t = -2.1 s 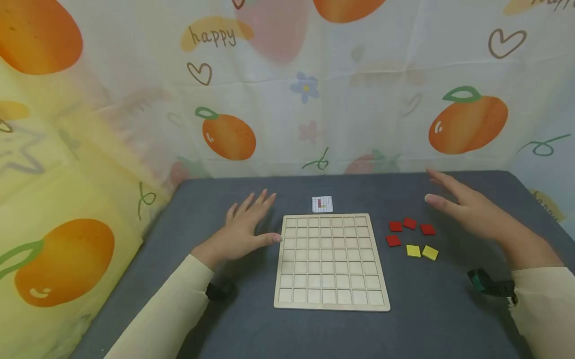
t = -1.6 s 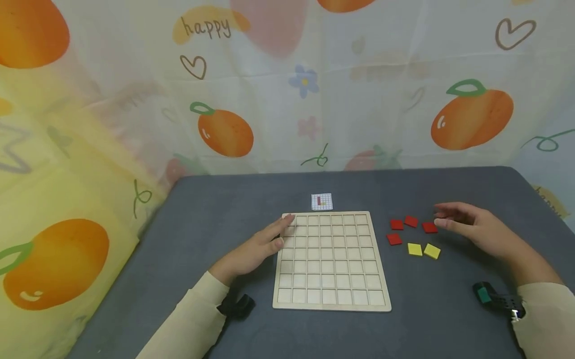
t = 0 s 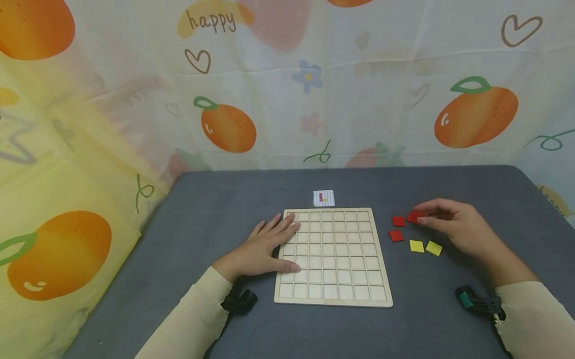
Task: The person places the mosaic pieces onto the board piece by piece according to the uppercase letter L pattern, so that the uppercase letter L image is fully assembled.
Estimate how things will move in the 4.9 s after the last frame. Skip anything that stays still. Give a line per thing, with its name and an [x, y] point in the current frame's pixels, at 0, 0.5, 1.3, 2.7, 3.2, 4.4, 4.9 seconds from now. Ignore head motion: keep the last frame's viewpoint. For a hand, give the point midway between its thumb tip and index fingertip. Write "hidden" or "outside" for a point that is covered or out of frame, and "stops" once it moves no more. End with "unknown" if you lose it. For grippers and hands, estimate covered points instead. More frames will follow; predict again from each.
red square mosaic tile: [419, 213] [377, 228] [330, 223] [315, 226] stops
right hand: [409, 217] [371, 225] [323, 221] [306, 220] [323, 199] [419, 191] [404, 217]

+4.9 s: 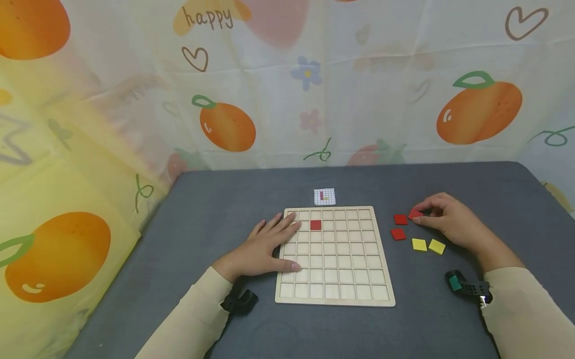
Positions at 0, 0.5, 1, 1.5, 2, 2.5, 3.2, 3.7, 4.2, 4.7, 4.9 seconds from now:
red square mosaic tile: [415, 214] [418, 211] [402, 209] [371, 218] [340, 235] [324, 228] [316, 235] stops
right hand: [406, 216] [407, 211] [393, 208] [363, 217] [333, 232] [319, 226] [313, 232] [311, 235] [318, 219] [356, 185] [369, 183]

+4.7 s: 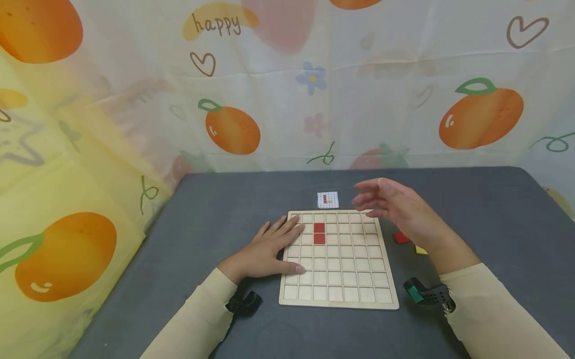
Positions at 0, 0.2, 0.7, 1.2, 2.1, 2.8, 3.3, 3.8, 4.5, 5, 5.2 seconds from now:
red square mosaic tile: [403, 223] [403, 223] [403, 223] [403, 223] [402, 222] [377, 225] [351, 238] [330, 245] [319, 249] stops
right hand: [360, 188] [373, 186] [400, 194] [399, 211] [395, 222] [371, 224] [346, 237] [325, 244] [315, 247] stops

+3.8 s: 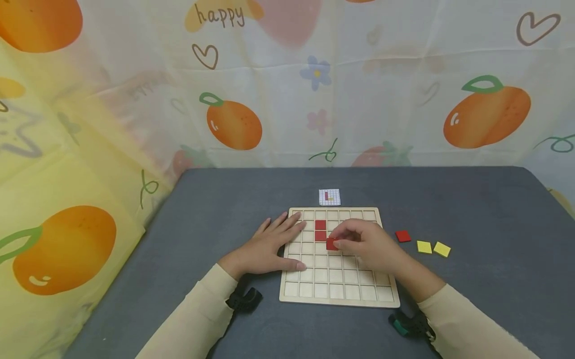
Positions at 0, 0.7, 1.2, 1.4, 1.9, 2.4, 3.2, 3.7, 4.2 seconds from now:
red square mosaic tile: [332, 243] [320, 247] stops
right hand: [327, 242] [316, 245] [318, 246] [317, 246] [317, 228] [344, 207] [399, 202] [394, 225] [394, 234]

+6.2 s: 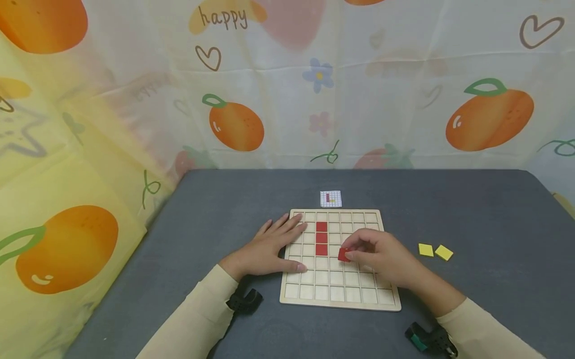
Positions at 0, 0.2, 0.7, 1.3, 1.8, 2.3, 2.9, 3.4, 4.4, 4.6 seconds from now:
red square mosaic tile: [344, 254] [336, 257] [323, 262] stops
right hand: [339, 253] [330, 256] [318, 259] [317, 261] [314, 261] [317, 245] [358, 226] [399, 216] [412, 240] [413, 245]

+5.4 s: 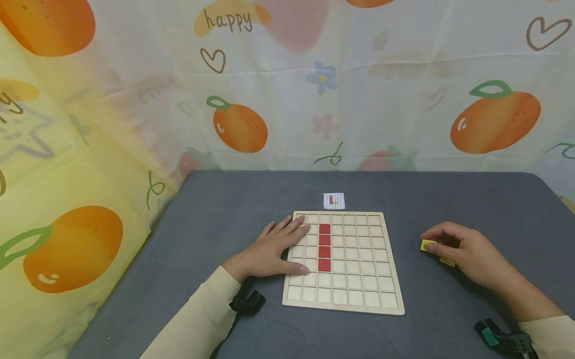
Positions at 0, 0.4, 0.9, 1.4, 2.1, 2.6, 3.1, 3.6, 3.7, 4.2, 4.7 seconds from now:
yellow square mosaic tile: [428, 245] [412, 248] [386, 259] [359, 264] [339, 265] stops
right hand: [415, 243] [402, 245] [379, 253] [353, 260] [333, 262] [333, 265] [334, 253] [355, 234] [362, 232] [409, 221] [438, 221]

